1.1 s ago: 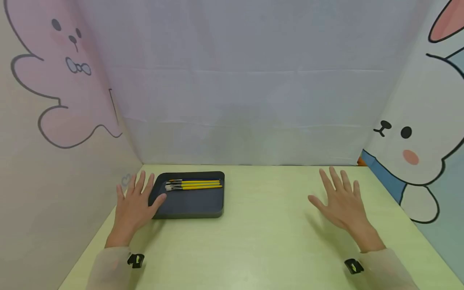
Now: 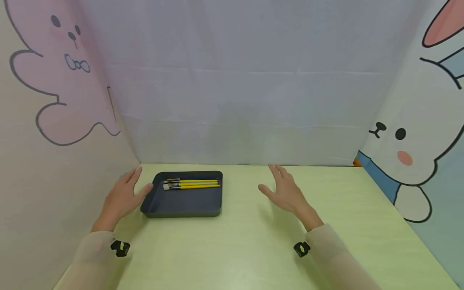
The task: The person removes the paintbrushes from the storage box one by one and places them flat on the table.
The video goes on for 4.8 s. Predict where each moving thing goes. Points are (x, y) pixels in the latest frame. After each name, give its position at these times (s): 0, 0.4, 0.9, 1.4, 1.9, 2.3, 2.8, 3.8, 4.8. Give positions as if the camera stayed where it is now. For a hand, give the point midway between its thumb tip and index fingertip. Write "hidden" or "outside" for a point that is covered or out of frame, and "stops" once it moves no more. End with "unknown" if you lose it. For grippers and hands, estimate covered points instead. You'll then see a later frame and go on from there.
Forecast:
dark gray storage tray: (184, 194) (184, 194) (184, 194) (184, 194) (184, 194) (184, 193) (185, 193) (193, 196) (214, 200)
left hand: (146, 175) (146, 177) (147, 181) (149, 186) (147, 191) (147, 192) (149, 193) (155, 198) (175, 201)
right hand: (264, 175) (249, 176) (236, 179) (227, 186) (222, 190) (220, 192) (220, 194) (229, 197) (251, 200)

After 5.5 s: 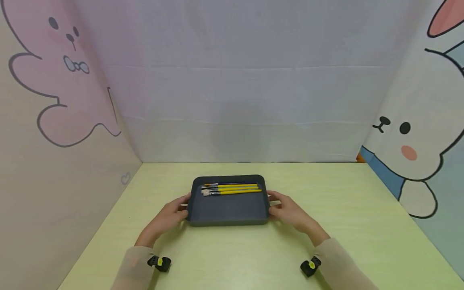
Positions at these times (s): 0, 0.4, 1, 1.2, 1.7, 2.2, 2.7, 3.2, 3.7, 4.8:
dark gray storage tray: (228, 201) (234, 202) (239, 205) (240, 207) stops
left hand: (188, 202) (193, 203) (197, 206) (198, 206) (199, 207) (199, 208) (199, 208) (204, 208) (205, 211) (205, 214)
right hand: (266, 201) (272, 203) (277, 206) (278, 208) (279, 210) (280, 211) (280, 210) (280, 207) (275, 191) (248, 188)

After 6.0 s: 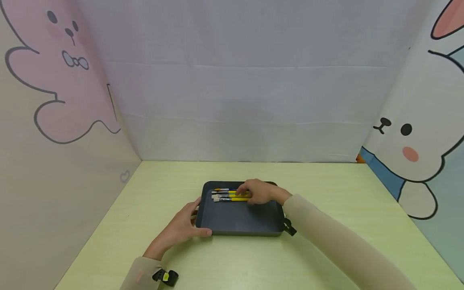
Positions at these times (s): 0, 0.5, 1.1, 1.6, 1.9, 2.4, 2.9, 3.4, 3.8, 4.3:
yellow flat paintbrush: (244, 199) (245, 200) (245, 201) (246, 202) (245, 202) (245, 200) (251, 194) (261, 184) (284, 182) (298, 185)
right hand: (241, 199) (241, 200) (242, 201) (244, 202) (244, 202) (244, 199) (247, 192) (262, 184) (285, 182) (299, 185)

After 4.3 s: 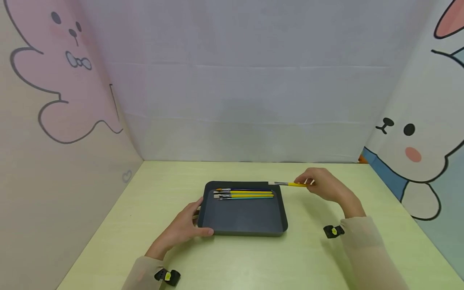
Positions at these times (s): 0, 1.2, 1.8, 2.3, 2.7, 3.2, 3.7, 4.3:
yellow flat paintbrush: (299, 185) (314, 187) (314, 190) (314, 193) (314, 195) stops
right hand: (300, 185) (314, 188) (313, 190) (313, 192) (313, 194) stops

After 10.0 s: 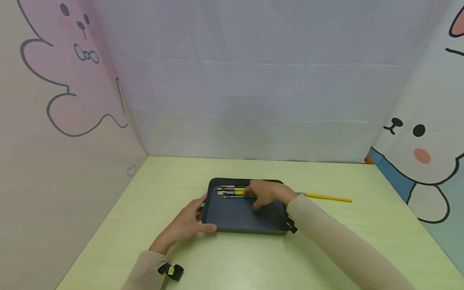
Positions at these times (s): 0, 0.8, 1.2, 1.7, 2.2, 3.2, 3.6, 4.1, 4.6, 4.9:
thin teal paintbrush: (249, 197) (250, 200) (251, 201) (251, 202) (251, 201) (255, 190) (263, 184) (280, 181) (295, 182) (304, 184)
right hand: (247, 202) (249, 202) (251, 202) (251, 202) (252, 201) (259, 189) (267, 184) (283, 181) (298, 182) (307, 184)

